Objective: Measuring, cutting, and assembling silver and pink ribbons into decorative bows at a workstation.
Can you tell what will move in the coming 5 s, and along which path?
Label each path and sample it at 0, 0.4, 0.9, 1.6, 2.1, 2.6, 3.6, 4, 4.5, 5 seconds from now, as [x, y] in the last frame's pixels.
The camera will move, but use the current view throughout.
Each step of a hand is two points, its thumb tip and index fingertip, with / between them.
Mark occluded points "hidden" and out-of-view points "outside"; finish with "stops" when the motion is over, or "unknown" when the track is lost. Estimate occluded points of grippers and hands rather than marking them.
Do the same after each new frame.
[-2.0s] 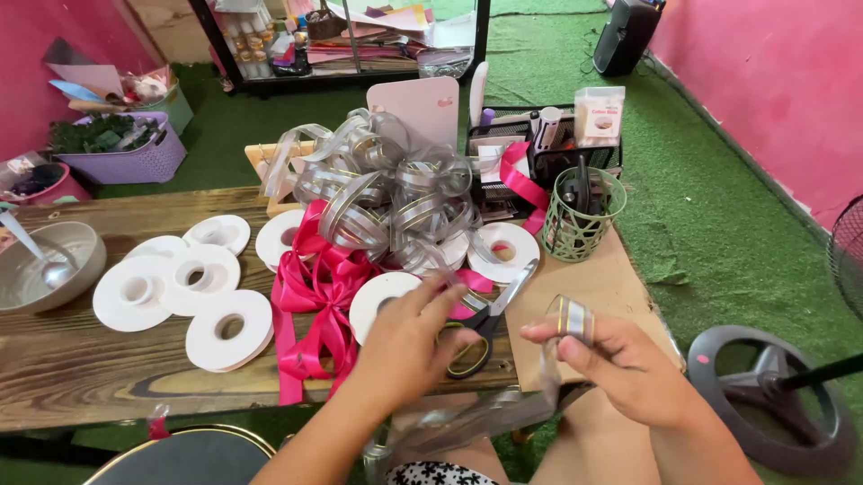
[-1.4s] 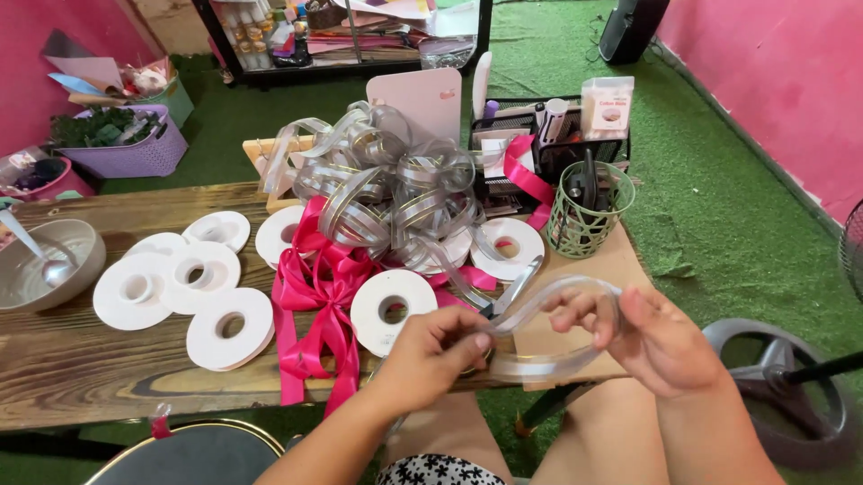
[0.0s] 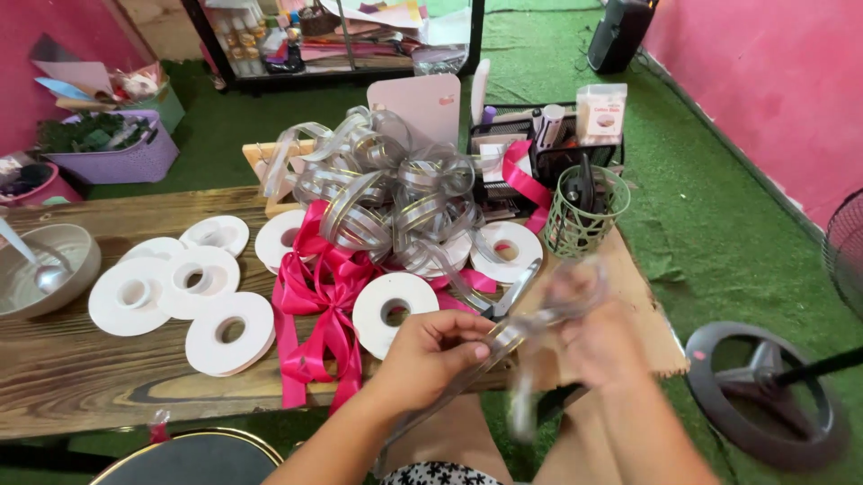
silver ribbon with gold edges: [533, 327] [494, 310] [490, 320] [502, 308] [502, 308] [507, 302] [723, 360] [503, 346] [476, 362] [594, 309]
left hand: [488, 353]/[496, 330] [451, 318]/[446, 299] [483, 318]/[484, 296] [495, 328]/[502, 300] [505, 333]/[488, 294] [501, 333]/[492, 284] [464, 368]/[484, 361] [489, 385]/[495, 330] [474, 396]/[499, 318] [496, 439]/[497, 379]
right hand: [577, 270]/[564, 281] [512, 337]/[510, 309] [493, 339]/[491, 317] [495, 342]/[495, 327] [496, 356]/[499, 340] [512, 324]/[507, 322] [781, 413]/[757, 426] [506, 355]/[505, 338] [493, 383]/[490, 370] [645, 276]/[627, 259]

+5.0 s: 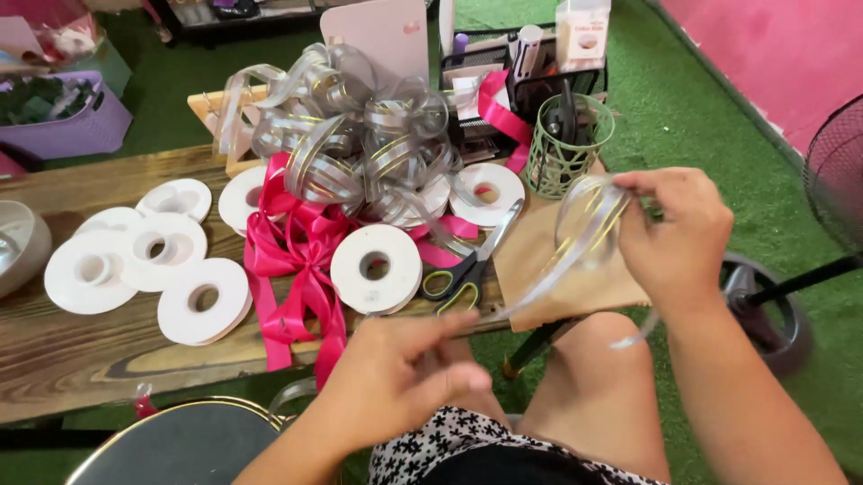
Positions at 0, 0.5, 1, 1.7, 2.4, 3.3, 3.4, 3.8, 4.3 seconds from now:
silver ribbon with gold edges: [583, 240] [557, 241] [496, 274] [488, 267] [712, 222] [626, 307] [663, 299] [668, 292] [729, 202]
black and green scissors: [475, 264] [475, 264] [475, 264] [475, 264] [475, 264] [475, 264] [474, 256] [482, 269] [381, 193]
left hand: [485, 380]/[484, 321] [495, 320]/[505, 311] [484, 289]/[480, 274] [480, 282]/[471, 286] [467, 308]/[476, 309] [440, 268]/[448, 240] [455, 286]/[458, 264] [478, 311]/[468, 263] [388, 240]/[343, 180]
right hand: [635, 201]/[616, 184] [631, 185]/[626, 170] [490, 276]/[497, 269] [478, 298]/[481, 278] [736, 256]/[709, 256] [694, 292]/[609, 273] [692, 265]/[656, 280] [666, 277]/[652, 270] [767, 167]/[731, 154]

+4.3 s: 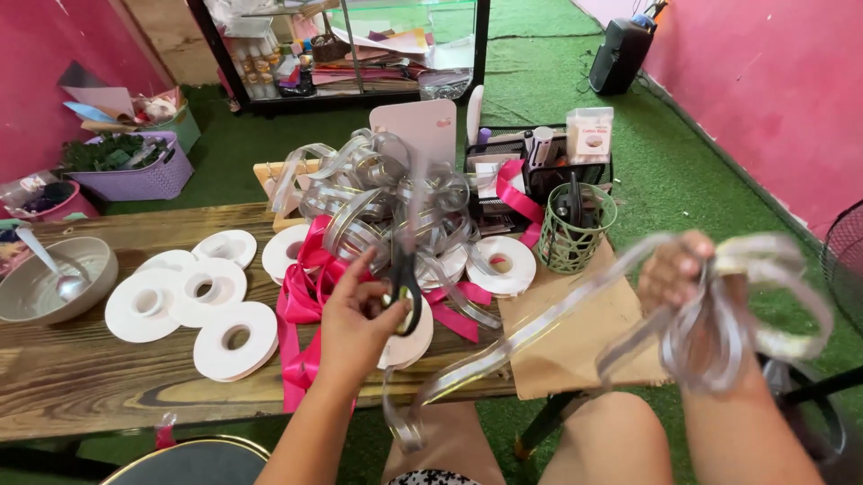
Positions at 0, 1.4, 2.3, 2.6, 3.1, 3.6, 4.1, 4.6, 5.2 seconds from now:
silver ribbon with gold edges: [708, 296] [616, 311] [531, 342] [596, 237] [624, 113] [696, 215] [773, 324] [727, 355] [627, 302]
black and green scissors: [405, 263] [495, 354] [457, 328] [493, 362] [504, 383] [467, 341] [470, 327] [424, 296] [427, 292]
left hand: [406, 305]/[373, 250] [492, 395]/[527, 391] [460, 373]/[501, 360] [498, 428]/[514, 383] [513, 430]/[530, 396] [474, 360]/[501, 356] [478, 355]/[493, 349] [405, 312]/[405, 316] [404, 313]/[418, 285]
right hand: [737, 270]/[707, 255] [632, 270]/[605, 255] [525, 326]/[502, 340] [596, 221]/[587, 217] [664, 72]/[649, 56] unknown

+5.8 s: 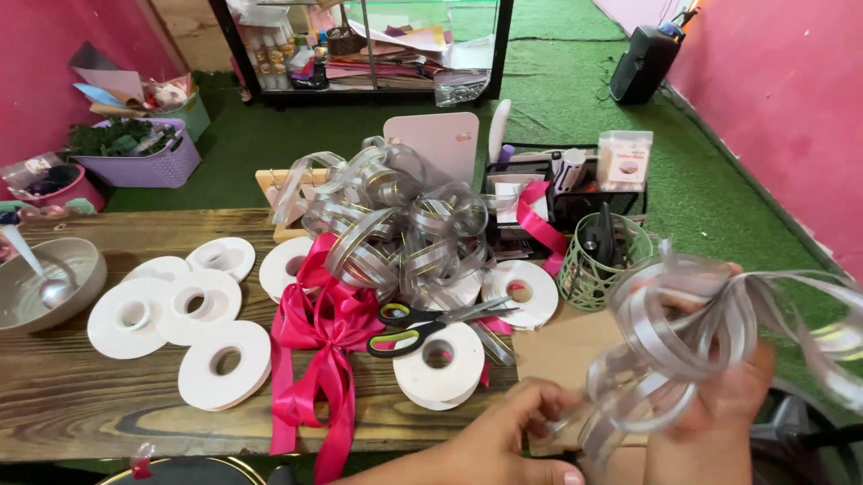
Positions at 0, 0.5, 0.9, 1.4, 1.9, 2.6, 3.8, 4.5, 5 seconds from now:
silver ribbon with gold edges: [701, 330] [719, 340] [737, 303] [683, 321] [569, 384] [564, 415] [556, 451] [511, 423] [522, 432]
left hand: [571, 478]/[578, 411] [549, 452]/[543, 448] [505, 458]/[532, 409] outside/[607, 438] [356, 318]/[381, 315] [530, 455]/[513, 418] [521, 436]/[528, 437] [511, 445]/[501, 429] [485, 431]/[492, 427]
right hand: [741, 301]/[727, 277] [772, 305]/[745, 287] [760, 274]/[739, 258] [710, 286]/[688, 260] [586, 359]/[575, 363] [529, 444]/[543, 420] [554, 417]/[546, 411] [514, 420]/[509, 439] [530, 435]/[510, 427]

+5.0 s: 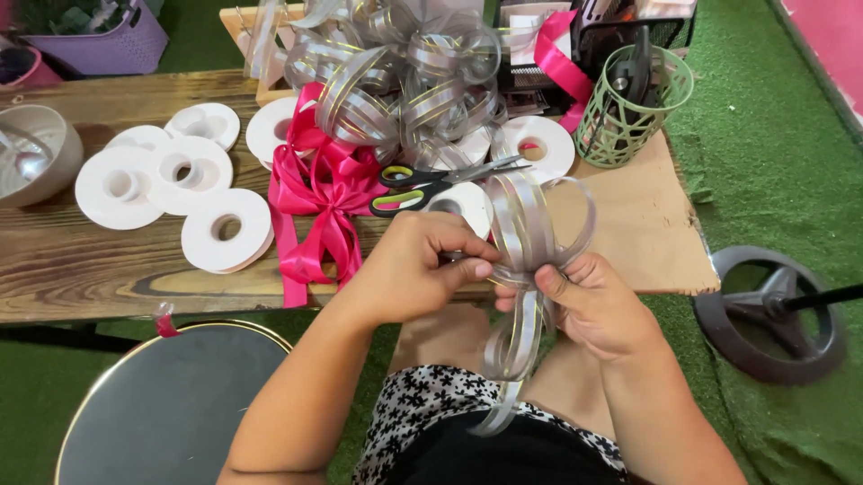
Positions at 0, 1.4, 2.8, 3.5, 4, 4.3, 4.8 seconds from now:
silver ribbon with gold edges: [529, 269] [575, 255] [560, 341] [591, 316] [558, 343] [550, 329] [593, 265]
left hand: [490, 267]/[498, 263] [499, 260]/[472, 277] [531, 253]/[517, 290] [502, 296]/[529, 286] [527, 327]/[540, 313] [530, 327]/[540, 314] [470, 261]/[507, 230]
right hand: [535, 275]/[515, 270] [573, 245]/[567, 261] [550, 343]/[526, 338] [575, 315]/[552, 292] [564, 326]/[562, 341] [568, 289]/[576, 289] [572, 287]/[573, 279]

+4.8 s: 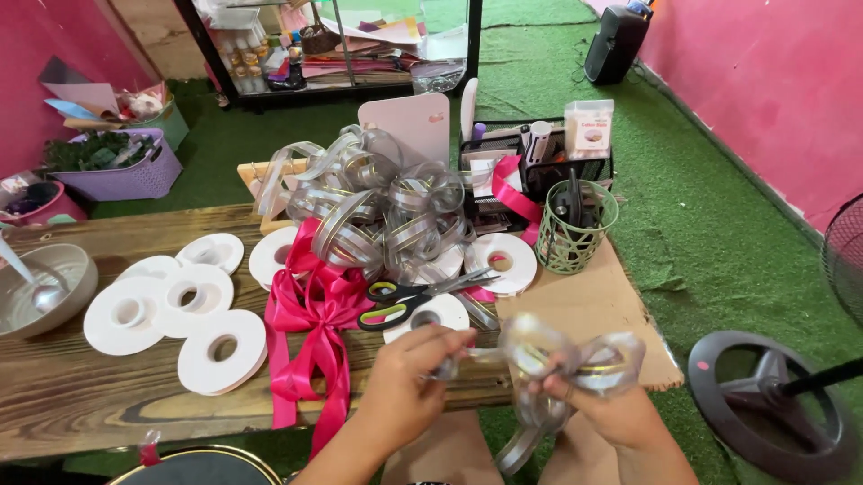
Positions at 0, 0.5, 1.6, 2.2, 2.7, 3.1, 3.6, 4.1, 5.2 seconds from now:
silver ribbon with gold edges: [560, 366] [534, 349] [464, 361] [467, 338] [530, 276] [402, 143] [388, 196] stops
black and green scissors: [418, 296] [418, 296] [418, 296] [418, 296] [418, 296] [418, 296] [429, 301] [430, 302] [402, 266]
white ribbon spool: [426, 323] [426, 323] [426, 323] [426, 323] [426, 323] [426, 323] [426, 323] [434, 336] [454, 334]
left hand: [447, 370]/[476, 339] [471, 400]/[491, 416] [400, 272]/[393, 306] [422, 239]/[410, 269] [516, 281]/[506, 263] [371, 168]/[369, 163] [419, 317]/[409, 298] [429, 331]/[430, 294] [397, 293]/[399, 272]
right hand: [545, 388]/[546, 379] [509, 329]/[513, 347] [451, 360]/[450, 339] [458, 336]/[457, 317] [530, 269]/[529, 296] [536, 243]/[537, 208] [471, 327]/[466, 314] [459, 353]/[454, 324] [484, 310]/[484, 308]

